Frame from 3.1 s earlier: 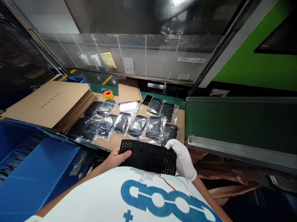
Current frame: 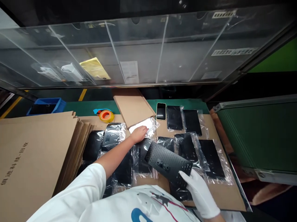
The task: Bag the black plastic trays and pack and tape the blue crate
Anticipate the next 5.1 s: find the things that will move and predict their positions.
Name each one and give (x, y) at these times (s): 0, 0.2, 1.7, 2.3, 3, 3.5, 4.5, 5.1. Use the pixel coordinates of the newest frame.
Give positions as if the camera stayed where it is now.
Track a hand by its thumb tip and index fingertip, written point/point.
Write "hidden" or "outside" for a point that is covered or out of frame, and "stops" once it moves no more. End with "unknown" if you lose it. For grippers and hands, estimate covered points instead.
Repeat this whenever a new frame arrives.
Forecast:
black perforated plastic tray: (168, 164) (168, 163) (169, 166) (168, 167) (167, 167) (158, 152) (146, 133) (166, 184)
clear plastic bag: (143, 128) (144, 127) (142, 123) (143, 126) (142, 126) (143, 126) (142, 126) (167, 184)
small folded cardboard sheet: (134, 108) (134, 108) (127, 103) (130, 106) stops
left hand: (145, 132)/(148, 127) (145, 130)/(143, 123) (134, 120)/(133, 120) (139, 129)/(139, 130) (137, 131)/(137, 131) (136, 128)/(137, 128) (142, 141)/(146, 137) (176, 177)/(177, 161)
right hand: (181, 171)/(178, 160) (180, 169)/(177, 159) (181, 175)/(178, 164) (180, 174)/(177, 163) (180, 173)/(178, 161) (174, 155)/(169, 150) (155, 139)/(154, 136) (180, 186)/(171, 172)

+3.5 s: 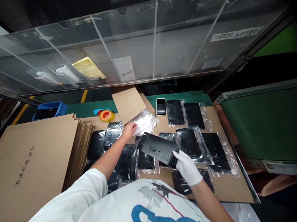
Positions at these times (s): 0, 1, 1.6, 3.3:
black perforated plastic tray: (159, 149) (146, 130) (167, 184) (197, 185)
clear plastic bag: (143, 124) (141, 124) (167, 181) (197, 185)
left hand: (136, 126)/(137, 126) (142, 138)/(147, 135) (175, 174)/(176, 157) (180, 189)/(177, 187)
right hand: (174, 151)/(170, 146) (155, 136)/(155, 132) (181, 182)/(172, 168) (217, 187)/(213, 186)

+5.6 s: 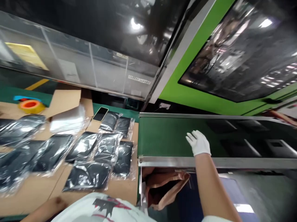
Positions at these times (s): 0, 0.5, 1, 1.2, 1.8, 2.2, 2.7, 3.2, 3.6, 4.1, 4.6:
black perforated plastic tray: (240, 148) (240, 148) (201, 132) (143, 164) hidden hidden outside (47, 166) (82, 157) (86, 144) (76, 134)
right hand: (192, 132)/(193, 127) (218, 139)/(218, 137) (223, 128)/(226, 113) (163, 148)/(168, 126) outside/(47, 173) outside (18, 177)/outside unknown

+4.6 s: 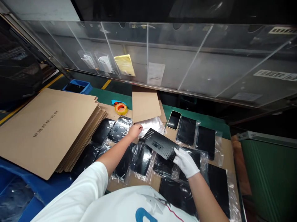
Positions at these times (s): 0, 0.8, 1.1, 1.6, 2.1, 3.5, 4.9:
black perforated plastic tray: (161, 145) (158, 137) (158, 136) (156, 142) (154, 136) (152, 140) (175, 143)
clear plastic bag: (150, 128) (152, 127) (151, 126) (150, 128) (150, 128) (149, 129) (174, 139)
left hand: (142, 128)/(143, 129) (142, 129)/(146, 128) (142, 131)/(146, 129) (140, 134)/(147, 132) (144, 137)/(151, 135) (138, 142)/(143, 140) (156, 158)/(142, 139)
right hand: (173, 149)/(172, 146) (169, 142)/(168, 140) (167, 142)/(167, 140) (170, 145)/(169, 142) (162, 143)/(162, 140) (161, 148)/(161, 143) (181, 172)/(177, 160)

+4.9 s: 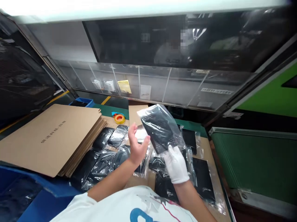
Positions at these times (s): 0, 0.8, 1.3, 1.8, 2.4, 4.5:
black perforated plastic tray: (160, 131) (144, 209) (131, 208) (135, 208) (126, 190) (153, 203)
clear plastic bag: (159, 128) (144, 210) (132, 209) (135, 208) (126, 190) (153, 203)
left hand: (148, 135)/(139, 124) (134, 181)/(135, 188) (131, 192)/(133, 197) (123, 169)/(122, 172) (118, 189)/(115, 191) (200, 189)/(195, 173)
right hand: (165, 147)/(163, 143) (165, 185)/(162, 180) (147, 198)/(146, 191) (152, 203)/(151, 200) (142, 186)/(143, 186) (292, 161)/(278, 155)

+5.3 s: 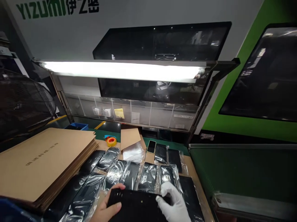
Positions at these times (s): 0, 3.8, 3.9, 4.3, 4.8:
black perforated plastic tray: (138, 207) outside outside outside outside

